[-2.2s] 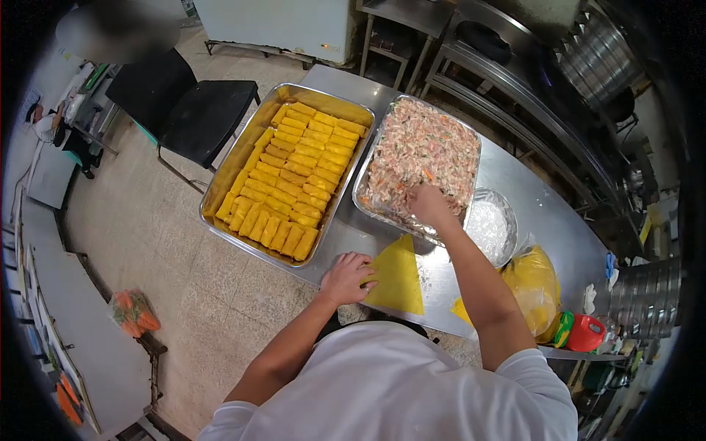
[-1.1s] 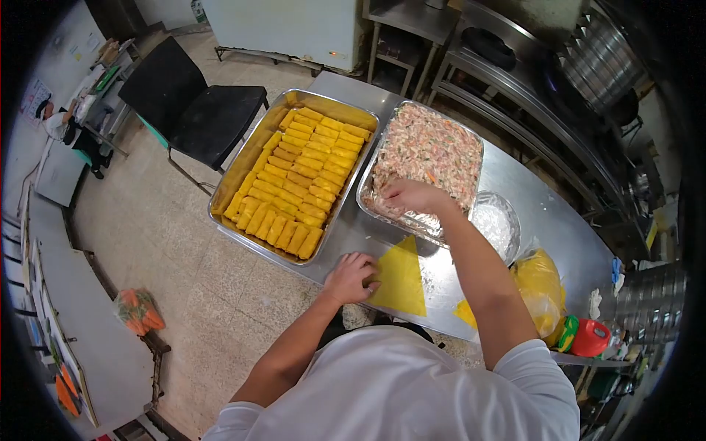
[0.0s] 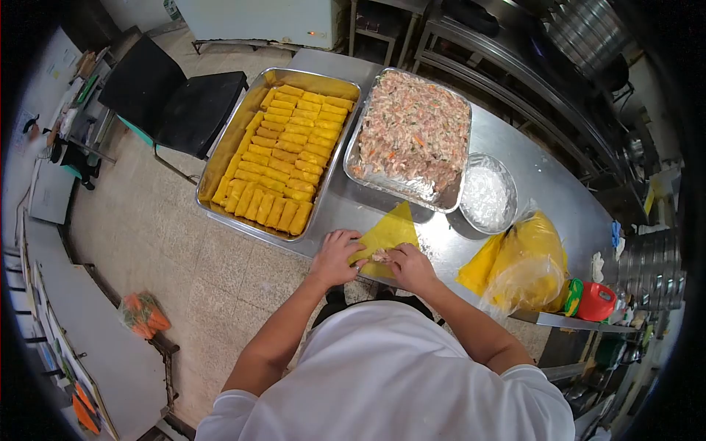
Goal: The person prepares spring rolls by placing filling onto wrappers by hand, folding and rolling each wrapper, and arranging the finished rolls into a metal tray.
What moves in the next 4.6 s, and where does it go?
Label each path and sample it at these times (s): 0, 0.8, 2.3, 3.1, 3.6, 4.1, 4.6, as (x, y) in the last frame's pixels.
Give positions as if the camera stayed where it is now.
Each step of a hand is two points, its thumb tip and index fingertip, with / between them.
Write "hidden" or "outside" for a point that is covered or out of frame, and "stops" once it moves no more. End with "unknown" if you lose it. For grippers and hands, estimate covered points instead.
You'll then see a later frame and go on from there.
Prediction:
yellow spring roll wrapper: (387, 243) (390, 242) (395, 244) (392, 247) (391, 248) (392, 253) (391, 266)
left hand: (363, 263)/(363, 249) (364, 263)/(363, 249) (376, 265)/(370, 257) (381, 285)/(395, 251) (375, 285)/(390, 252) (376, 285)/(390, 254) (370, 282)/(391, 265)
right hand: (390, 264)/(387, 255) (398, 266)/(398, 254) (409, 271)/(409, 267) (395, 282)/(396, 266) (397, 281)/(398, 261) (403, 285)/(399, 258) (400, 288)/(393, 267)

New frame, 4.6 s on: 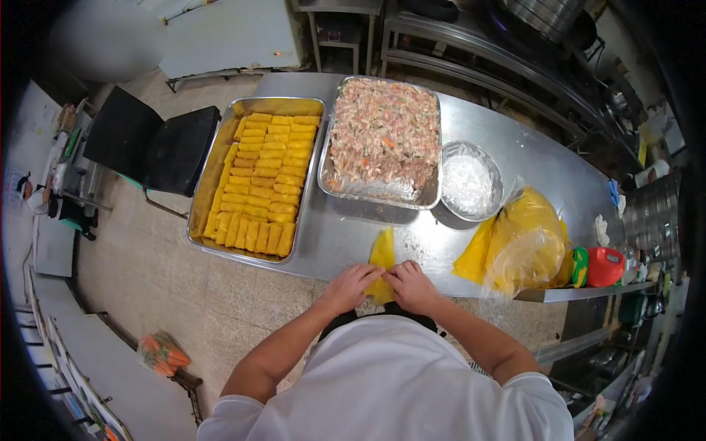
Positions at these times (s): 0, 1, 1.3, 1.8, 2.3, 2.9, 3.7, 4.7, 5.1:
yellow spring roll wrapper: (382, 271) (389, 259) (387, 257) (388, 252) (393, 257) (397, 259) (396, 260) (395, 254) (396, 245)
left hand: (364, 290)/(382, 270) (381, 277)/(385, 264) (381, 275)/(384, 263) (383, 266)/(385, 252) (387, 271)/(388, 256) (390, 274)/(390, 260) (390, 275)/(391, 261) (390, 266)/(390, 253) (392, 250)/(393, 238)
right hand: (395, 291)/(384, 271) (394, 280)/(394, 270) (393, 277)/(393, 265) (394, 267)/(395, 256) (456, 225)/(454, 210) (455, 204)/(445, 197) (421, 248)/(404, 235) (404, 269)/(402, 253) (402, 257)/(404, 241)

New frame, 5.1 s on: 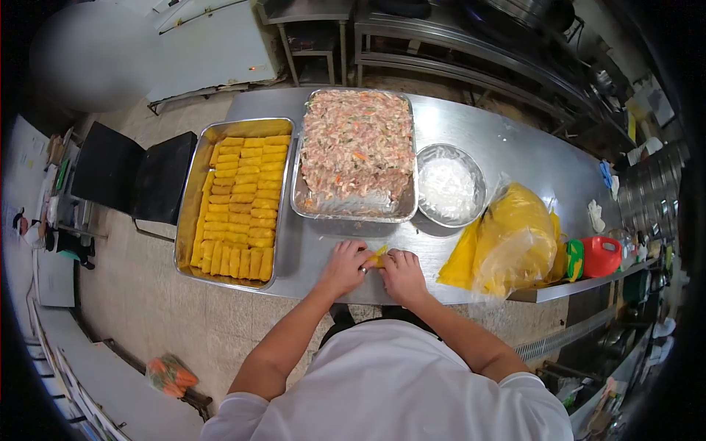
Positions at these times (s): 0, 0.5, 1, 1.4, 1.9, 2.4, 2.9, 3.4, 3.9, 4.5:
yellow spring roll wrapper: (375, 260) (378, 249) (332, 242) (192, 250) (193, 259) (188, 260) hidden hidden hidden hidden
yellow spring roll wrapper: hidden hidden hidden hidden hidden hidden hidden (466, 262) (463, 258) (387, 262)
left hand: (372, 265)/(372, 253) (365, 252)/(365, 235) (318, 269)/(311, 256) (318, 272)/(309, 258) (312, 276)/(308, 259) (318, 275)/(310, 258) (319, 269)/(313, 259) (453, 269)/(451, 257) (449, 258)/(444, 253) (353, 268)/(350, 268)
right hand: (383, 272)/(383, 255) (385, 262)/(390, 235) (337, 252)/(333, 238) (202, 248)/(194, 242) (198, 246)/(197, 247) (205, 241)/(196, 236) (396, 284)/(389, 275) (475, 289)/(478, 278) (484, 289)/(486, 280) (445, 276)/(445, 265)

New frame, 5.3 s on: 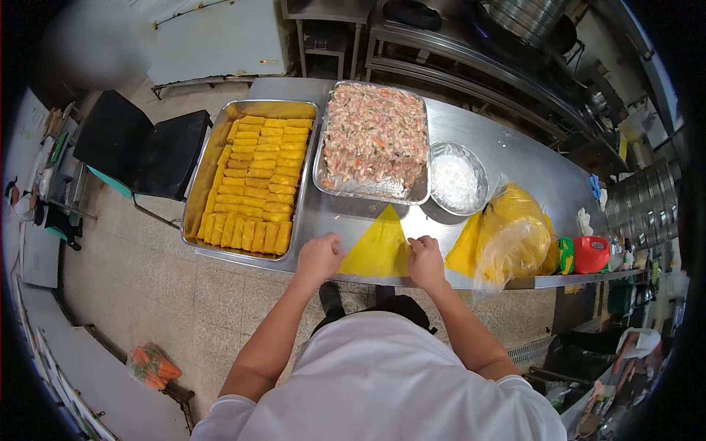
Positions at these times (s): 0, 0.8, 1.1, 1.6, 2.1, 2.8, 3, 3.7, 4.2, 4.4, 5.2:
yellow spring roll wrapper: (381, 248) (380, 238) (374, 242) (389, 260) (375, 244) (383, 237) stops
portion of meat and vegetable filling: hidden hidden hidden hidden hidden hidden hidden (333, 182) (358, 188) (377, 232) (384, 248)
left hand: (341, 257)/(336, 247) (359, 239)/(361, 228) (398, 270)/(407, 261) (366, 259)/(367, 245) (363, 245)/(366, 228) (360, 255)/(358, 242) stops
right hand: (412, 254)/(410, 241) (428, 231)/(428, 222) (439, 227)/(437, 219) (412, 253)/(405, 243) (407, 258)/(398, 245) (366, 177)/(353, 167) (358, 181)/(349, 179) (333, 180)/(333, 182) (356, 180)/(355, 185) (376, 231)/(374, 235) (398, 231)/(393, 229)

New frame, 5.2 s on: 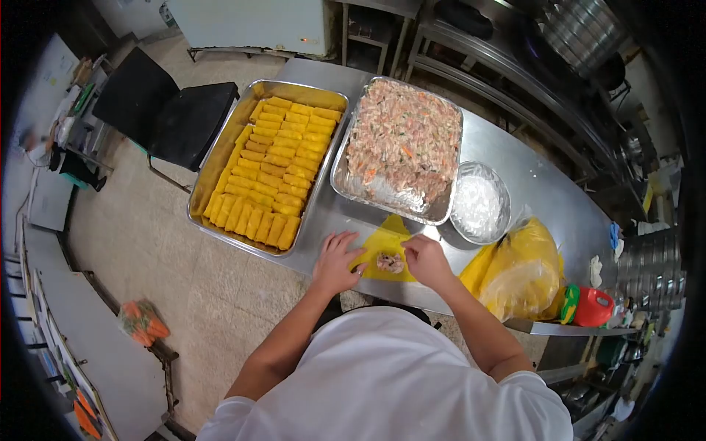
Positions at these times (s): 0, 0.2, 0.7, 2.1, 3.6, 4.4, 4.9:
left hand: (364, 267)/(364, 252) (364, 266)/(365, 252) (364, 267)/(364, 253) (363, 267)/(364, 252) (362, 266)/(362, 252) (357, 261)/(354, 248) (360, 270)/(353, 265)
right hand: (408, 250)/(403, 247) (393, 192)/(385, 187) (384, 206)/(378, 202) (401, 203)/(393, 195) (407, 261)/(404, 255) (441, 218)/(439, 214) (415, 271)/(417, 271)

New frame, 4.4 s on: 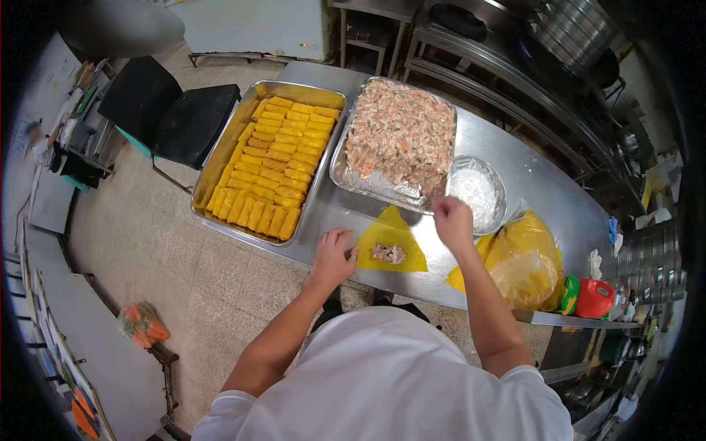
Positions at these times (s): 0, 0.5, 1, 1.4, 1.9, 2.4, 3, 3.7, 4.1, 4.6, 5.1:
yellow spring roll wrapper: (390, 245) (388, 244) (391, 243) (389, 244) (388, 251) (389, 263) (392, 254) (392, 248) (397, 251) (397, 256) (397, 257)
left hand: (356, 250)/(353, 238) (359, 260)/(352, 256) (385, 268)/(384, 255) (378, 279)/(386, 258) (374, 289)/(389, 251) (370, 280)/(384, 271) (379, 274)/(385, 262) (386, 260)/(388, 252) (388, 262)/(389, 252) (387, 267)/(392, 258) (388, 268)/(393, 257)
right hand: (436, 206)/(434, 203) (414, 262)/(416, 262) (404, 267)/(405, 266) (392, 267)/(391, 261) (399, 283)/(395, 259) (394, 288)/(392, 272) (392, 276)/(392, 263) (397, 263)/(396, 253) (462, 221)/(457, 207) (456, 228)/(447, 220) (421, 249)/(407, 229)

